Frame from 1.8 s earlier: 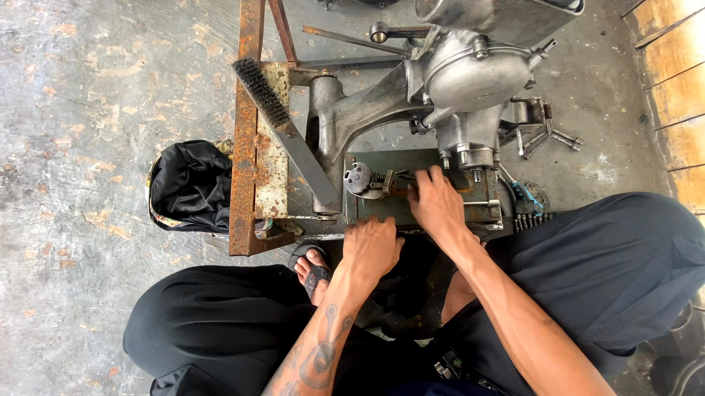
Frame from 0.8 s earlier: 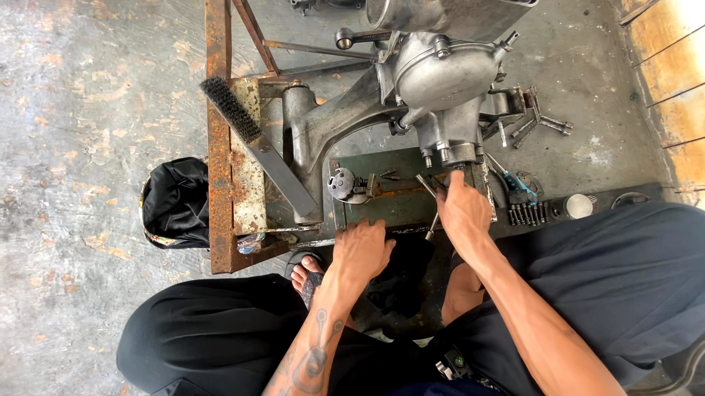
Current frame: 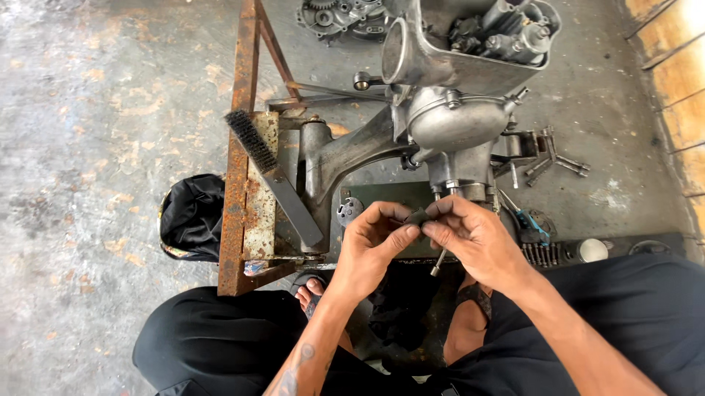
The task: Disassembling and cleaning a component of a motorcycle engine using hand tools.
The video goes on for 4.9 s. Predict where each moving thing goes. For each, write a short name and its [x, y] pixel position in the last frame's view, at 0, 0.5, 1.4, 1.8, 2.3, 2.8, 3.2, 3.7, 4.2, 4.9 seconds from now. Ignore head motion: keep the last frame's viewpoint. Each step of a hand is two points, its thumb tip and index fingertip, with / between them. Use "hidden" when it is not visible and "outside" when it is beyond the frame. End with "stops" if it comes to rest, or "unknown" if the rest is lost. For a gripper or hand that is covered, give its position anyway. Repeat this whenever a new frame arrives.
left hand: [414, 225]/[413, 216] [425, 224]/[428, 201] [422, 219]/[417, 205] [414, 210]/[413, 199] [418, 214]/[405, 191] [419, 217]/[412, 197] [411, 212]/[411, 207] [416, 219]/[419, 216] [411, 208]/[413, 203] [407, 214]/[408, 210]
right hand: [431, 229]/[424, 222] [432, 218]/[430, 213] [426, 221]/[434, 215] [427, 211]/[423, 209] [432, 208]/[425, 205] [434, 198]/[425, 191] [422, 211]/[419, 202] [426, 207]/[421, 205] [424, 209]/[422, 195] [418, 208]/[412, 198]

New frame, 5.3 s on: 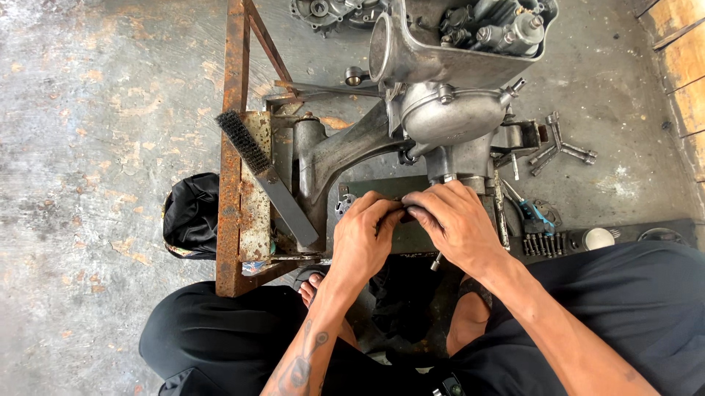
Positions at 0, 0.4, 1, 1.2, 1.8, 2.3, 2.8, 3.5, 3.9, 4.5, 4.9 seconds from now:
small piece of dark sandpaper: [403, 208] [402, 198] [419, 231] [447, 257] [517, 265] [514, 271] [507, 273] [506, 277] [511, 267] [520, 262] [423, 310]
red-handled combination pliers: hidden hidden hidden [527, 291] [527, 291] [527, 291] [524, 290] [521, 289] [568, 317] hidden hidden
left hand: [401, 212]/[402, 211] [384, 196]/[388, 196] [417, 240]/[414, 228] [449, 273]/[445, 268] [509, 271]/[509, 274] [517, 280]/[518, 271] [503, 274]/[502, 274] [501, 281]/[499, 279] [506, 269]/[502, 266] [515, 262]/[518, 257] [422, 308]/[420, 309]
right hand: [411, 208]/[405, 198] [414, 211]/[419, 201] [423, 241]/[424, 228] [454, 268]/[450, 253] [526, 270]/[520, 260] [523, 283]/[519, 271] [548, 288]/[548, 278] [521, 296]/[532, 297] [554, 255]/[550, 256] [550, 271]/[543, 270] [426, 300]/[439, 281]

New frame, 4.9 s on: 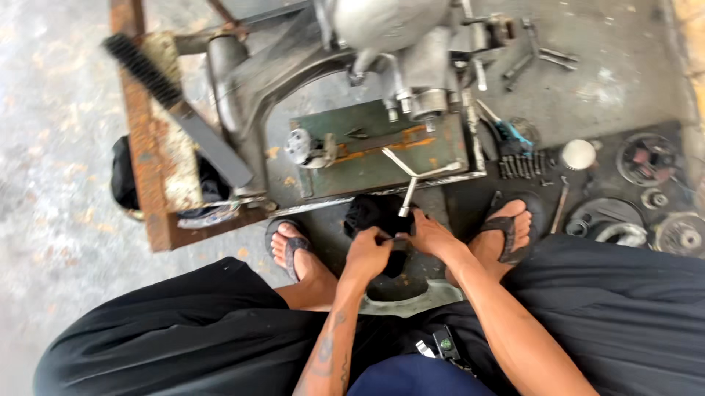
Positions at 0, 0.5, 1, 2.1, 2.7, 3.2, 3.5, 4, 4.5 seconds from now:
small piece of dark sandpaper: [394, 243] [391, 217] [390, 209] [451, 211] [429, 211] [420, 204] [444, 184] [415, 189] [394, 195]
bright silver Y-shaped socket wrench: [415, 176] hidden hidden [489, 187] [512, 127] [495, 113] stops
left hand: [392, 241]/[391, 243] [395, 221]/[399, 215] [391, 208]/[389, 202] [447, 206]/[452, 210] [422, 208]/[427, 211] [429, 203]/[430, 206] [437, 195]/[438, 195] [409, 195]/[405, 193] [384, 194]/[388, 198]
right hand: [399, 234]/[412, 214] [384, 203]/[399, 197] [395, 185]/[396, 192] [496, 206]/[489, 220] [529, 132]/[528, 141] [501, 166]/[505, 184] [451, 194]/[443, 182] [420, 198]/[426, 186] [401, 204]/[398, 202]

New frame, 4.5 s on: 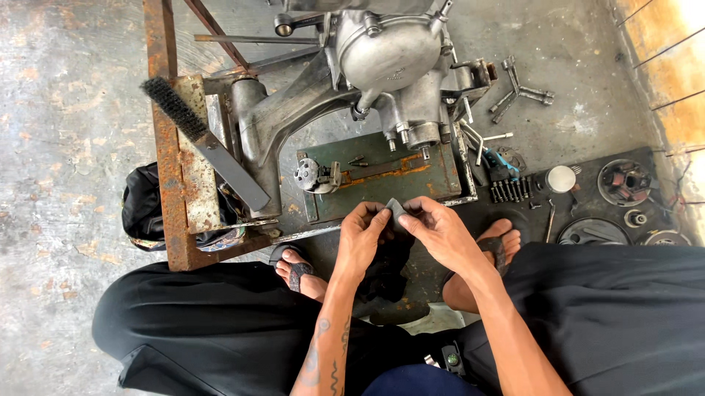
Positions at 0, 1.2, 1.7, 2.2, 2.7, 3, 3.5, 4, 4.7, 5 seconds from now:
small piece of dark sandpaper: [397, 211] [327, 148] [353, 156] [385, 189] [525, 130] [506, 144] [484, 158] [490, 160] [490, 161] [478, 161]
blue-handled pliers: [499, 161] [499, 161] [499, 161] [499, 161] [499, 161] [499, 161] [499, 161] [499, 161] [487, 171] [511, 153]
left hand: [387, 211]/[390, 214] [320, 150]/[320, 140] [333, 149]/[334, 156] [380, 184]/[380, 183] [521, 140]/[514, 139] [501, 144]/[497, 147] [481, 159]/[480, 163] [486, 161]/[484, 166] [489, 162]/[484, 167] [475, 162]/[473, 166]
right hand: [403, 218]/[400, 217] [340, 148]/[334, 137] [365, 165]/[369, 156] [381, 202]/[386, 189] [583, 175]/[586, 177] [538, 162]/[544, 154] [518, 165]/[527, 152] [513, 170]/[521, 162] [498, 175]/[508, 170] [532, 152]/[530, 153]

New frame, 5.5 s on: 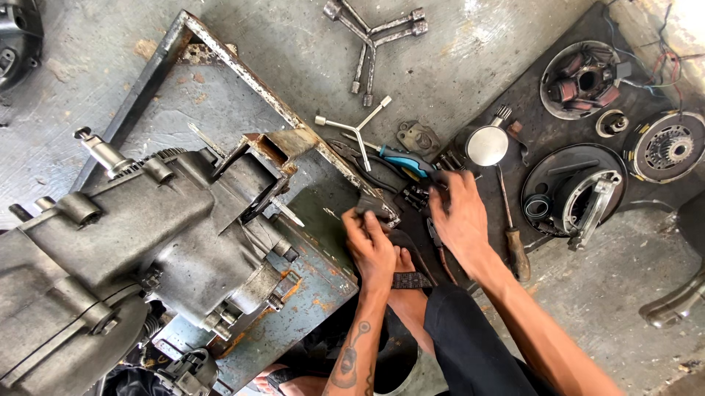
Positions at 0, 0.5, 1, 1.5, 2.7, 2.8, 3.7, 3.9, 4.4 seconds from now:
small piece of dark sandpaper: [370, 207] [394, 211] [398, 206] [402, 210] [381, 199] [384, 198] [391, 209] [389, 211] [418, 265]
red-handled combination pliers: [438, 242] [460, 231] [459, 225] [460, 240] stops
wooden-handled screwdriver: [511, 225] [511, 225] [511, 225] [512, 225] [437, 36] [441, 32] [439, 44] stops
left hand: [369, 215]/[371, 213] [394, 219]/[392, 214] [394, 214]/[391, 211] [402, 217]/[394, 213] [379, 206]/[378, 207] [381, 206]/[379, 207] [390, 215]/[386, 212] [387, 214]/[383, 209] [411, 273]/[409, 258]
right hand: [433, 191]/[435, 179] [454, 239]/[466, 218] [453, 234]/[466, 214] [505, 233]/[525, 221] [453, 72]/[474, 42] [462, 66]/[473, 50] [428, 220]/[435, 210] [427, 214]/[434, 208] [421, 242]/[433, 229]

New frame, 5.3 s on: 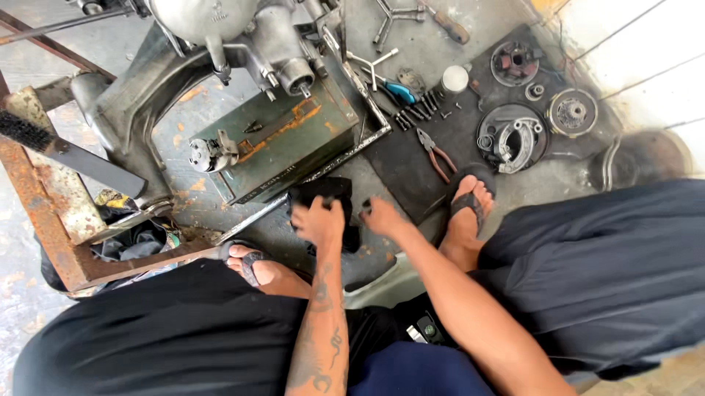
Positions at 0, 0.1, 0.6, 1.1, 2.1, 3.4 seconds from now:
small piece of dark sandpaper: [327, 201] [327, 212] [288, 199] [298, 213] [318, 224] [295, 196]
black cloth rag: [323, 207] [323, 207] [386, 166] [389, 187] [405, 193] [405, 193]
small dark metal pin: hidden hidden [342, 236] [342, 236] [342, 241] [309, 199]
left hand: [333, 204]/[323, 200] [325, 215]/[319, 216] [283, 198]/[283, 204] [291, 210]/[285, 219] [316, 227]/[318, 231] [290, 206]/[296, 199]
right hand: [360, 212]/[367, 205] [360, 233]/[369, 221] [384, 168]/[383, 165] [401, 166]/[409, 176] [351, 240]/[346, 231] [312, 200]/[334, 188]

